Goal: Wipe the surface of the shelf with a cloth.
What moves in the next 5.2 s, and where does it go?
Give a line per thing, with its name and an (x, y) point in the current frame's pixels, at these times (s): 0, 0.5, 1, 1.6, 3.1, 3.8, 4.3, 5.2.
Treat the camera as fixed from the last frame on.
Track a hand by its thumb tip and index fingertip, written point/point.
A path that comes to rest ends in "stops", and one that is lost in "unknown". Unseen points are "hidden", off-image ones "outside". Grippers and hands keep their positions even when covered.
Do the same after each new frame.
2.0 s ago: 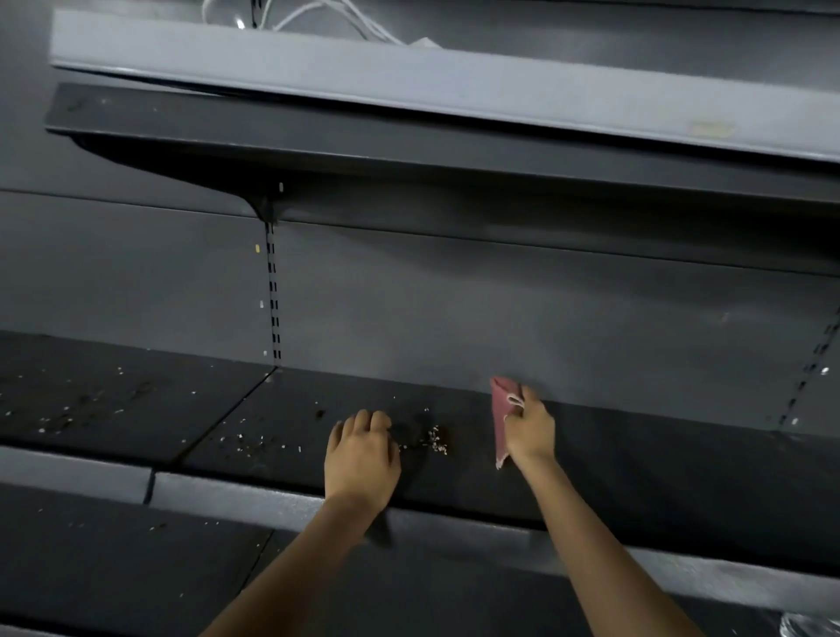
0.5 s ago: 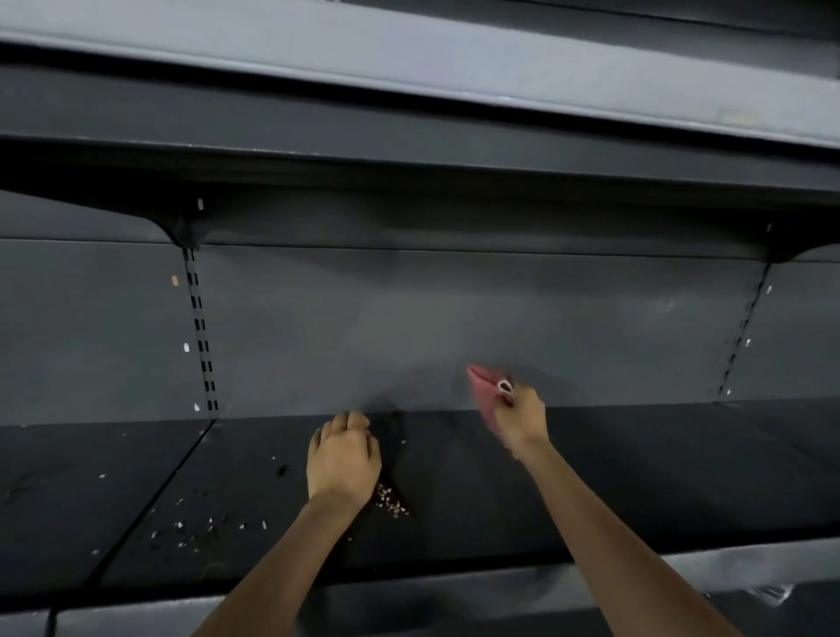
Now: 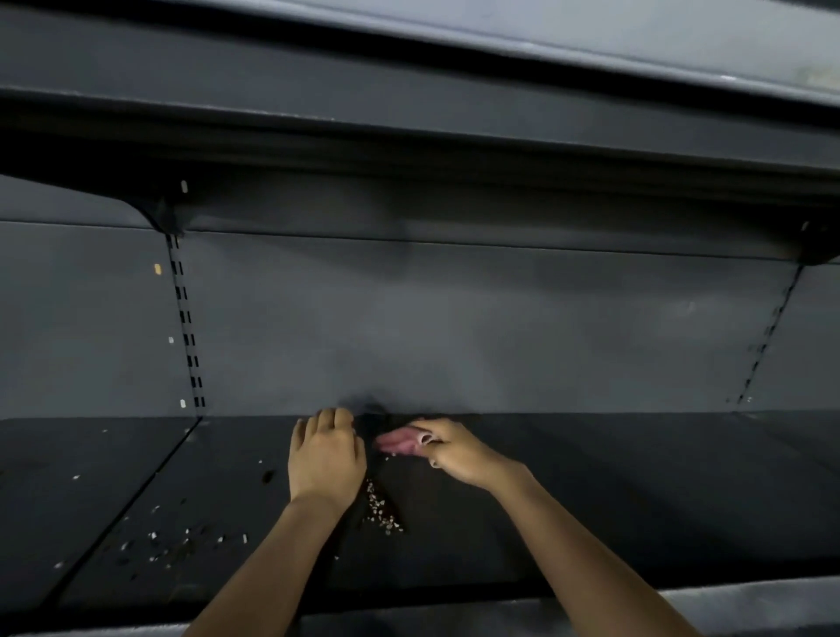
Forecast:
pink cloth: (404, 441) (433, 413) (410, 387) (413, 399) (365, 429) (361, 460) (408, 427) (415, 450)
left hand: (352, 430)/(350, 416) (336, 427)/(331, 405) (330, 427)/(321, 407) (329, 423)/(325, 413) (304, 423)/(292, 419) (303, 429)/(299, 417) (307, 429)/(305, 418) (294, 447)/(296, 435)
right hand: (411, 449)/(389, 443) (447, 422)/(440, 413) (425, 396)/(424, 389) (424, 396)/(414, 399) (378, 424)/(349, 427) (376, 452)/(352, 467) (415, 446)/(394, 426) (427, 464)/(402, 442)

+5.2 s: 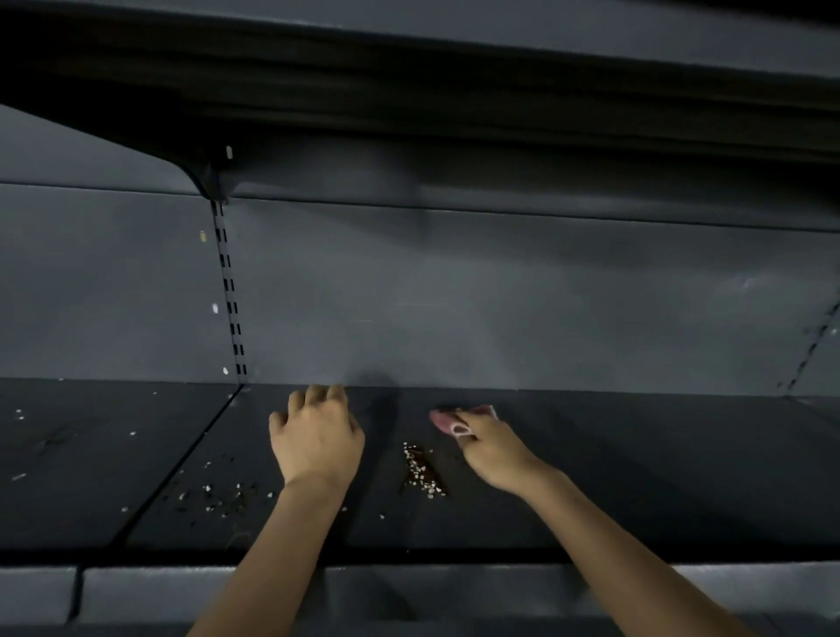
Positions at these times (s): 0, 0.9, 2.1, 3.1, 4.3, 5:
pink cloth: (453, 420) (461, 431) (402, 461) (355, 539) (342, 536) (440, 454)
left hand: (338, 412)/(338, 401) (306, 439)/(310, 423) (283, 446)/(287, 429) (287, 446)/(290, 430) (279, 445)/(291, 432) (268, 450)/(276, 431)
right hand: (465, 434)/(439, 413) (479, 439)/(447, 426) (405, 491)/(412, 434) (381, 528)/(343, 542) (370, 533)/(339, 514) (445, 471)/(425, 453)

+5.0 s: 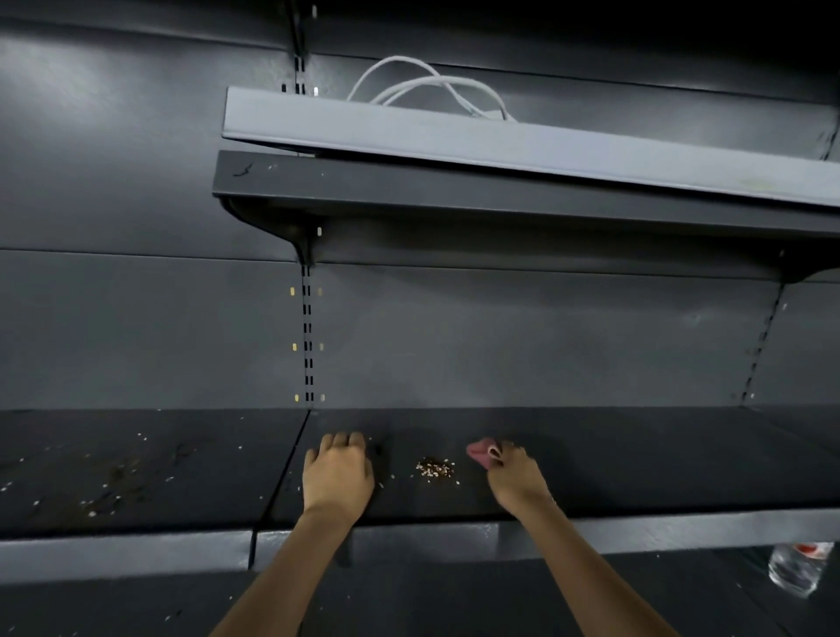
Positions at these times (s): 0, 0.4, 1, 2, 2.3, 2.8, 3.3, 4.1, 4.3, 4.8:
pink cloth: (484, 453) (416, 438) (448, 427) (369, 420) (386, 444) (459, 389) (408, 416) (452, 431) (408, 443) (442, 420)
left hand: (362, 450)/(362, 438) (361, 452)/(359, 438) (361, 451)/(359, 440) (315, 445)/(317, 436) (317, 446)/(321, 435) (349, 434)/(350, 419) (345, 431)/(349, 418) (328, 450)/(338, 427) (316, 460)/(321, 439) (306, 468)/(315, 450)
right hand: (490, 465)/(471, 453) (421, 459)/(409, 443) (457, 441)/(438, 428) (372, 431)/(350, 426) (396, 429)/(383, 442) (457, 389)/(449, 387) (406, 423)/(392, 424) (459, 442)/(435, 431) (410, 457)/(389, 448) (449, 428)/(421, 415)

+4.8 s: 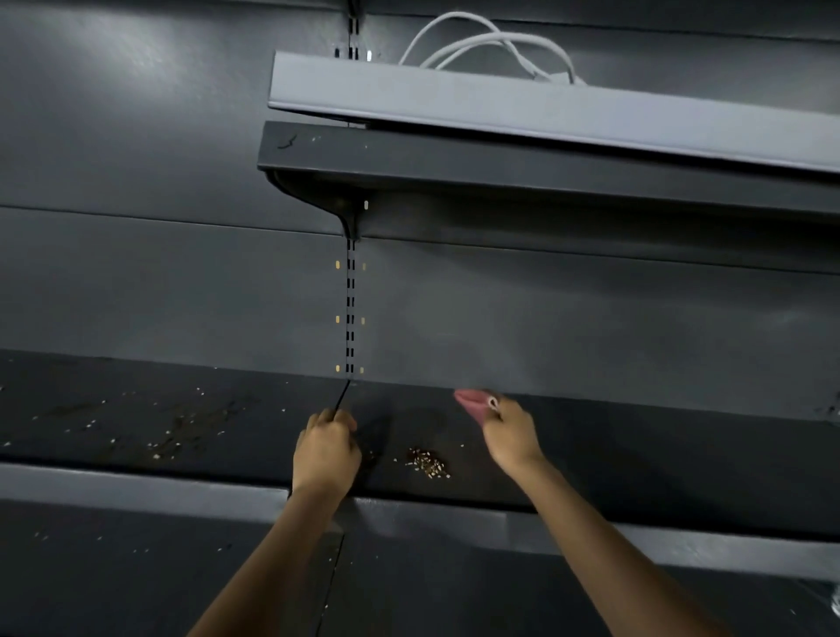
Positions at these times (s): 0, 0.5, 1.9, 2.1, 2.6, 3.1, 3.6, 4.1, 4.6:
pink cloth: (476, 405) (450, 435) (415, 435) (413, 419) (397, 441) (246, 411) (378, 405) (304, 396) (294, 418)
left hand: (341, 437)/(350, 422) (342, 431)/(352, 420) (344, 426)/(355, 414) (308, 423)/(321, 412) (240, 423)/(253, 410) (230, 421)/(225, 409) (230, 424)/(235, 409) stops
right hand: (483, 414)/(455, 397) (456, 447)/(443, 452) (421, 450)/(414, 436) (417, 429)/(399, 412) (386, 453)/(397, 440) (241, 422)/(241, 424) (379, 420)/(378, 415) (306, 394)/(299, 385) (299, 434)/(288, 412)

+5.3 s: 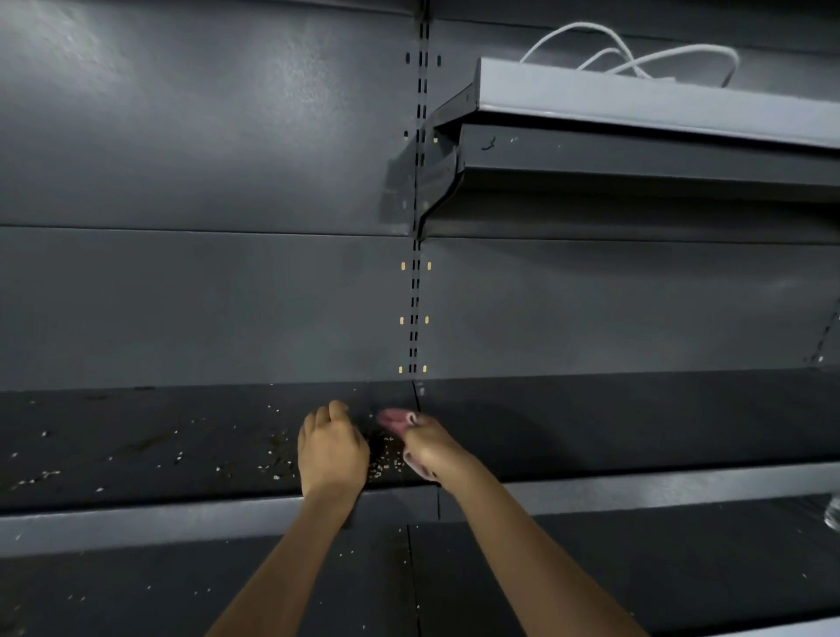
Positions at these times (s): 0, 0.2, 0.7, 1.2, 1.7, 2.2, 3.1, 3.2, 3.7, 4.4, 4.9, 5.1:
pink cloth: (398, 422) (374, 406) (468, 399) (402, 395) (386, 412) (455, 374) (406, 433) (397, 432) (501, 370) (407, 392) (489, 359) (485, 375)
left hand: (341, 437)/(341, 422) (341, 442)/(339, 427) (340, 438)/(341, 423) (346, 418)/(338, 406) (312, 420)/(310, 405) (315, 423)/(314, 410) (322, 419)/(323, 406) (326, 419)/(328, 408) (383, 377)/(381, 383) (369, 375)/(365, 368) (373, 375)/(371, 372) (374, 377)/(373, 375)
right hand: (409, 434)/(385, 418) (376, 424)/(353, 398) (478, 419)/(466, 403) (409, 403)/(383, 395) (394, 423)/(367, 413) (461, 386)/(440, 365) (413, 442)/(397, 429) (403, 441)/(385, 431) (495, 359)/(485, 352) (410, 391)/(393, 400) (497, 367)/(498, 362) (477, 389)/(481, 376)

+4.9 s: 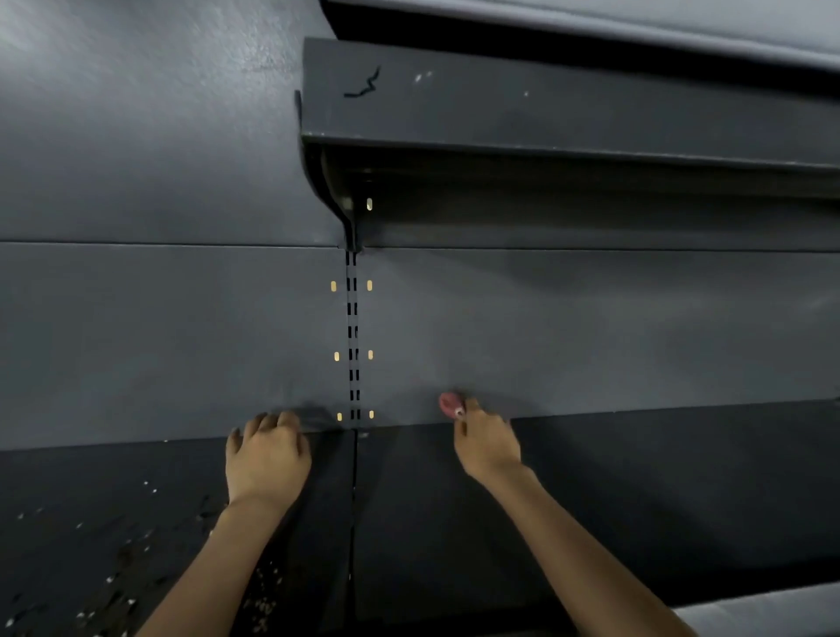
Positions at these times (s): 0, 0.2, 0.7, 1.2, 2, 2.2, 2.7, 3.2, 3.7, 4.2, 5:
pink cloth: (451, 406) (447, 425) (335, 463) (330, 487) (562, 419) (597, 390) (550, 418) (419, 437) (260, 473) (293, 469) (313, 513)
left hand: (291, 436)/(293, 428) (293, 437)/(295, 432) (284, 439)/(285, 435) (284, 444)/(285, 442) (433, 439)/(427, 428) (472, 422)/(464, 413) (452, 420)/(443, 410) (374, 444)/(362, 433) (205, 480)/(202, 474) (120, 508)/(120, 504) (38, 555)/(36, 573)
right hand: (461, 419)/(464, 407) (435, 446)/(443, 423) (343, 460)/(316, 466) (334, 492)/(317, 493) (577, 404)/(558, 404) (612, 404)/(598, 403) (523, 435)/(531, 416) (418, 448)/(403, 445) (257, 486)/(249, 484) (302, 490)/(304, 477) (320, 542)/(310, 514)

